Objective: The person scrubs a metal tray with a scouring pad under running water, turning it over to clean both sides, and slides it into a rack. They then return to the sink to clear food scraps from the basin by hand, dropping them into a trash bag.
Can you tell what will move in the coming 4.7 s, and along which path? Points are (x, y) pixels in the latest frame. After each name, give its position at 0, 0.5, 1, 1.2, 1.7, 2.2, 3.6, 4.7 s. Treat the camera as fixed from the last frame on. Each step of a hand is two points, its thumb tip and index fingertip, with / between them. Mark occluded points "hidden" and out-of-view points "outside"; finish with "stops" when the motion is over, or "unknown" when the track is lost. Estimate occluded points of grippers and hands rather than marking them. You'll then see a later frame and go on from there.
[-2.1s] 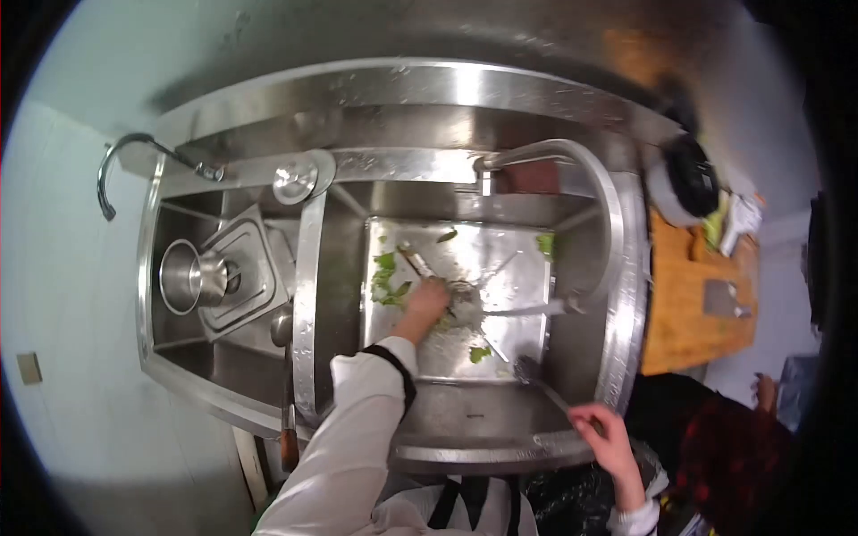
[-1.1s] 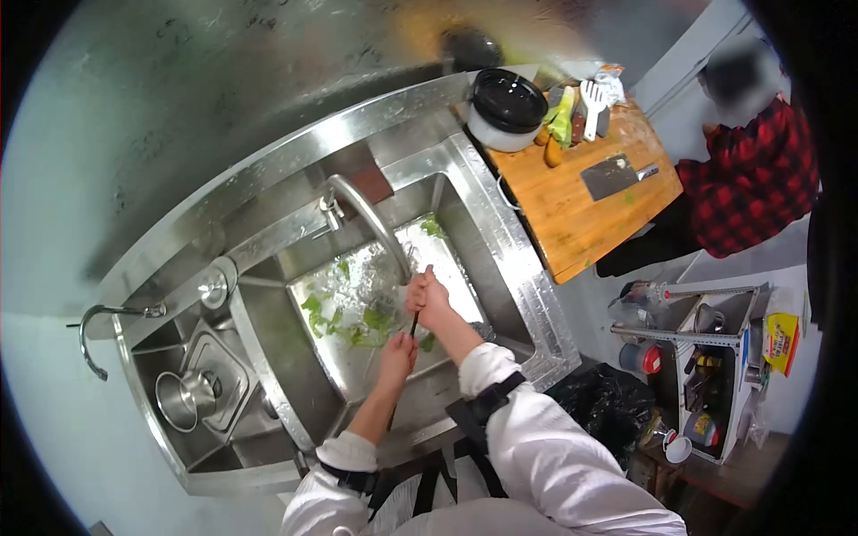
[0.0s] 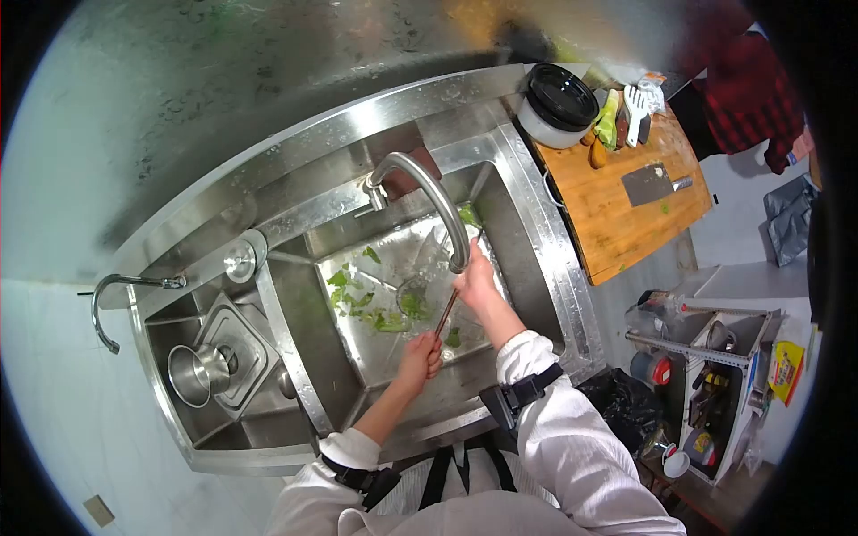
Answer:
dark wooden chopsticks: (448, 310) (478, 273) (614, 137) (629, 108) hidden hidden hidden hidden
chrome faucet lever: (370, 206) (370, 206) (370, 206) (369, 207) (368, 208) (392, 196) (379, 202) (379, 202)
handful of green leaf scraps: (398, 314) (398, 314) (398, 314) (398, 314) (398, 314) (398, 314) (368, 317) (668, 398)
left hand: (431, 330)/(435, 347) (465, 276)/(474, 281) (425, 270)/(426, 271) (386, 276)/(382, 272) (367, 209)/(370, 211) (397, 200)/(385, 190) (314, 441)/(305, 431) (326, 440)/(319, 434)
right hand: (472, 238)/(467, 261) (475, 258)/(466, 277) (660, 120)/(656, 122) (659, 87)/(651, 84) (648, 142)/(646, 133) (564, 299)/(560, 291) (385, 330)/(384, 302) (651, 396)/(653, 393)

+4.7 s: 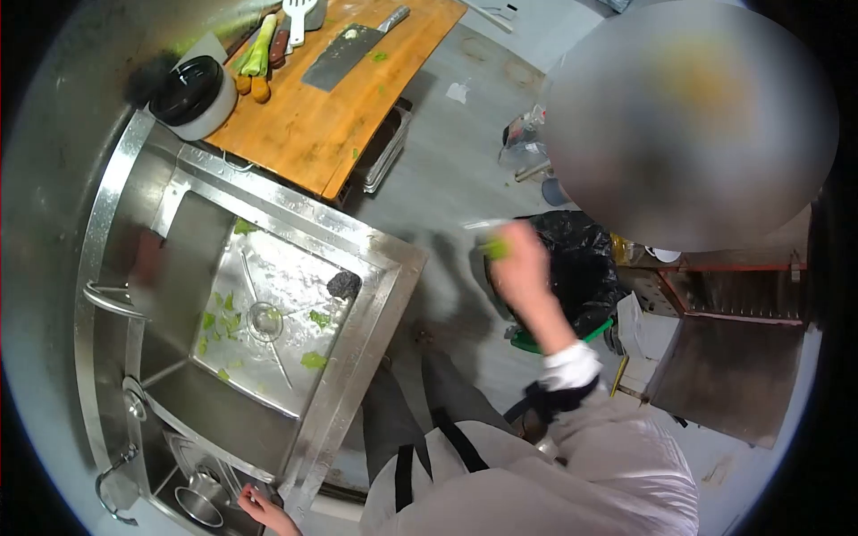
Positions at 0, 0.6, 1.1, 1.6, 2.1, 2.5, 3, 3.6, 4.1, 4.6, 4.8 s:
handful of green leaf scraps: (229, 322) (229, 322) (229, 322) (229, 322) (238, 325) (230, 283) (238, 253) (275, 323) (241, 319) (468, 283) hidden
bin lined with black trash bag: (570, 275) (553, 276) (489, 258) (369, 385) stops
left hand: (251, 490)/(248, 488) (244, 494)/(242, 492) (254, 486)/(252, 484) (247, 489)/(238, 485) (253, 505)/(251, 500) (256, 512)/(255, 507) (262, 509)/(262, 505) (267, 519)/(266, 513) (261, 522)/(261, 518) (255, 522)/(255, 518) (254, 519)/(252, 516)
right hand: (497, 250)/(497, 244) (533, 284)/(541, 279) (456, 276)/(463, 268) (243, 342)/(201, 327) (251, 338)/(233, 334) (229, 285)/(216, 280) (235, 264)/(232, 256) (277, 327)/(273, 324) (234, 320)/(235, 316) (469, 298)/(474, 275) (448, 261)/(448, 244)

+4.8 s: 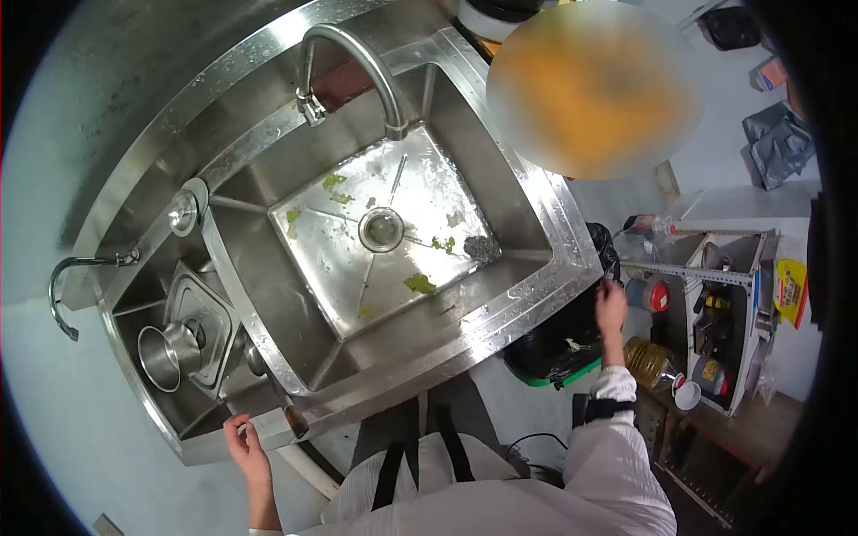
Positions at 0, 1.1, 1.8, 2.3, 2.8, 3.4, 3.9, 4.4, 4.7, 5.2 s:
handful of green leaf scraps: (420, 284) (406, 296) (342, 291) (337, 186) (298, 246) (345, 198) (357, 220) (615, 327) hidden hidden
left hand: (248, 424)/(247, 420) (295, 461)/(293, 457) (292, 474)/(294, 473) (289, 464)/(289, 463) (289, 463)/(288, 461) (282, 459)/(283, 456) (267, 461)/(267, 458) (233, 404)/(235, 402) (241, 378)/(243, 374) (248, 427)/(248, 425)
right hand: (602, 289)/(609, 277) (411, 297)/(401, 297) (338, 289)/(337, 287) (330, 196)/(329, 187) (295, 253)/(295, 249) (349, 206)/(342, 190) (359, 220)/(353, 210) (611, 340)/(624, 326) (612, 280)/(617, 283) (385, 271)/(376, 263)

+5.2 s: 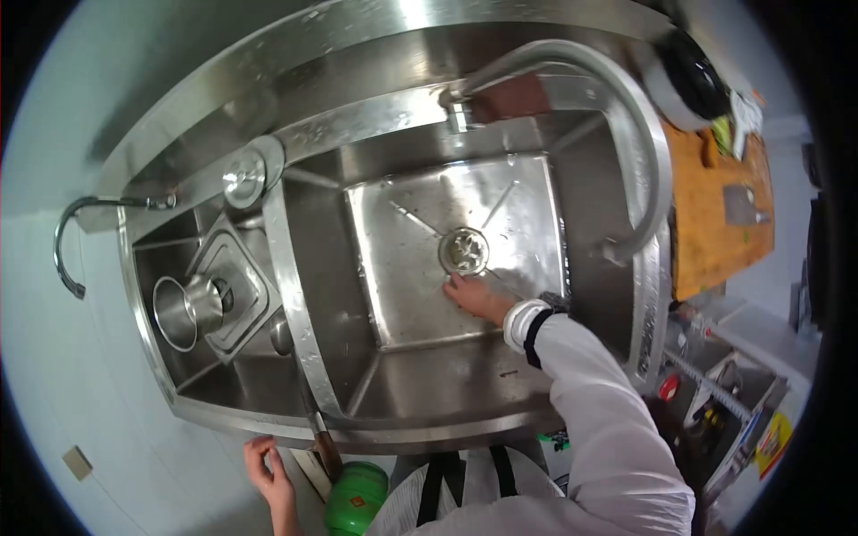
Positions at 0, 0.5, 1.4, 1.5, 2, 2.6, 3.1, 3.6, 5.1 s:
steel wool scouring pad: (552, 303) (552, 303) (530, 273) (525, 284) (613, 126) (607, 108) (604, 96) stops
metal drain strainer basket: (464, 251) (464, 251) (464, 251) (464, 251) (464, 251) (464, 251) (464, 251) (464, 251) (612, 410)
left hand: (275, 448)/(275, 446) (271, 448)/(272, 445) (263, 462)/(255, 453) (272, 459)/(266, 450) (261, 475)/(262, 472) (216, 474)/(212, 469) (257, 473)/(257, 469) (295, 469)/(297, 467) (286, 477)/(288, 474)
right hand: (457, 303)/(451, 291) (637, 340)/(639, 328) (530, 284)/(529, 280) (520, 288)/(522, 287) (627, 143)/(636, 132) (534, 246)/(531, 248) (522, 302)/(523, 283) (450, 282)/(465, 270) (601, 447)/(603, 444)

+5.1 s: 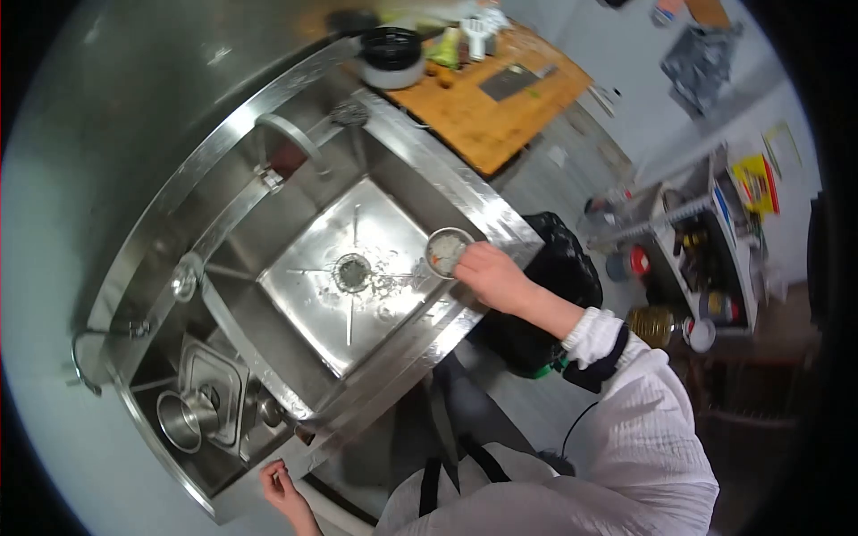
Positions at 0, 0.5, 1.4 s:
metal drain strainer basket: (448, 252) (541, 301) (549, 327)
left hand: (281, 467)/(283, 466) (287, 452)/(283, 450) (310, 458)/(310, 460)
right hand: (470, 282)/(464, 276) (551, 306)/(548, 303) (551, 313)/(551, 317)

